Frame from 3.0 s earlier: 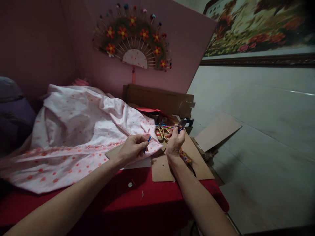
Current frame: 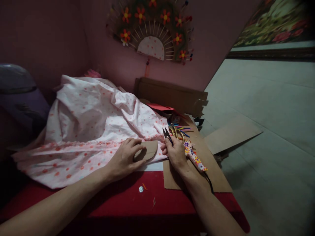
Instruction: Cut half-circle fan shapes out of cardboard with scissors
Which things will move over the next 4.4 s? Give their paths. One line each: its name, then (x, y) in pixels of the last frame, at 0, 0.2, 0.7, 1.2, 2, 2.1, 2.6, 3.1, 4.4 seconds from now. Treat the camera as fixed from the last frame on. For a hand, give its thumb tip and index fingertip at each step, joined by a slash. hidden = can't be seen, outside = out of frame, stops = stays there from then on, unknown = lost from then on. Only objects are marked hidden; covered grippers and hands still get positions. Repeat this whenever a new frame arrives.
half-circle cardboard piece: (147, 151) (146, 152) (139, 153) (142, 154) (143, 144) (140, 136) (142, 149) (143, 151) (146, 152)
small black thread snips: (168, 136) (168, 136) (154, 158) (155, 153) (166, 139) (168, 137) (161, 142) (159, 145) (172, 135)
left hand: (144, 160)/(147, 151) (145, 161)/(147, 153) (124, 136)/(127, 135) (139, 162)/(141, 155) (133, 147)/(138, 144) (128, 141)/(133, 138) (137, 144)/(138, 142) (136, 149)/(137, 145) (140, 160)/(139, 154)
right hand: (165, 138)/(163, 143) (164, 139)/(163, 143) (153, 158)/(146, 157) (153, 155)/(148, 154) (158, 140)/(155, 139) (161, 138)/(157, 137) (155, 145)/(153, 142) (155, 146)/(151, 146) (165, 135)/(163, 140)

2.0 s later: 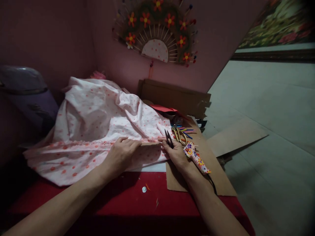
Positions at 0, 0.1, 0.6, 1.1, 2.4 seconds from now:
half-circle cardboard piece: (147, 145) (144, 137) (145, 150) (146, 151) (149, 152)
small black thread snips: (169, 140) (171, 139) (165, 143) (162, 146) (176, 136)
left hand: (136, 147)/(141, 144) (132, 141)/(137, 138) (141, 145)/(141, 143) (139, 149)/(140, 145) (143, 160)/(143, 155)
right hand: (162, 141)/(158, 140) (164, 139)/(160, 138) (158, 146)/(157, 143) (158, 147)/(154, 147) (168, 136)/(166, 141)

